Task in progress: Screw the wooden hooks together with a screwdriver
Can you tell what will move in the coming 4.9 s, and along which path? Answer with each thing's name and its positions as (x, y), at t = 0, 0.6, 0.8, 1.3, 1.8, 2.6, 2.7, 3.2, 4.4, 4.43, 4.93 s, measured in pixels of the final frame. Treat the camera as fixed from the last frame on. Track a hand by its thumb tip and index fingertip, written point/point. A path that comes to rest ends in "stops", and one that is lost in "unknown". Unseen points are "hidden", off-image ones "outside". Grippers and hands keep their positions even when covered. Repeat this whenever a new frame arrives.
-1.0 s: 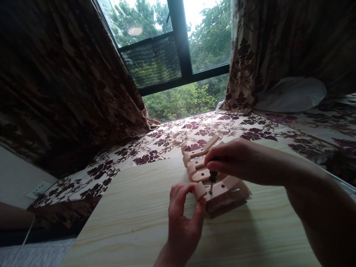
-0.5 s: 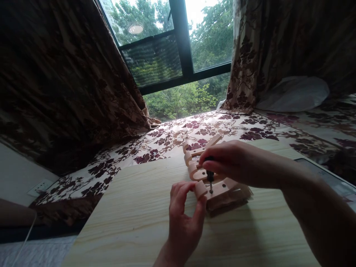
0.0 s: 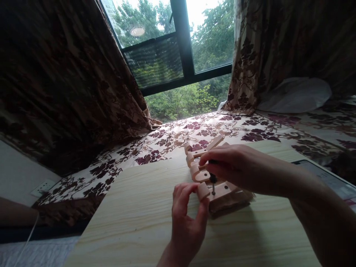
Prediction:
small black-handled screwdriver: (213, 177) (214, 184) (215, 181) (213, 180) (215, 182) (219, 183) (219, 190) (219, 184) (219, 185) (219, 185) (222, 182)
left hand: (202, 197)/(201, 189) (203, 198)/(202, 190) (204, 198)/(201, 190) (204, 198)/(202, 190) (204, 199)/(202, 190) (211, 207)/(211, 200) (212, 207)/(212, 201) (212, 206)/(212, 203) stops
right hand: (208, 169)/(207, 175) (217, 182)/(218, 188) (211, 171)/(224, 177) (210, 170)/(222, 175) (213, 174)/(224, 179) (220, 183)/(222, 183) (223, 188)/(226, 192) (225, 183)/(223, 185) (213, 174)/(224, 180) (214, 175)/(223, 179) (218, 174)/(224, 175)

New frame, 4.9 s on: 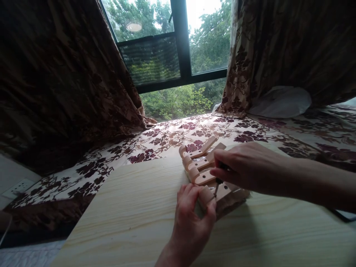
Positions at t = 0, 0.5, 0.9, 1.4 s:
right hand: (216, 169)/(222, 170) (221, 176)/(226, 177) (215, 177)/(226, 177) (214, 177)/(225, 178)

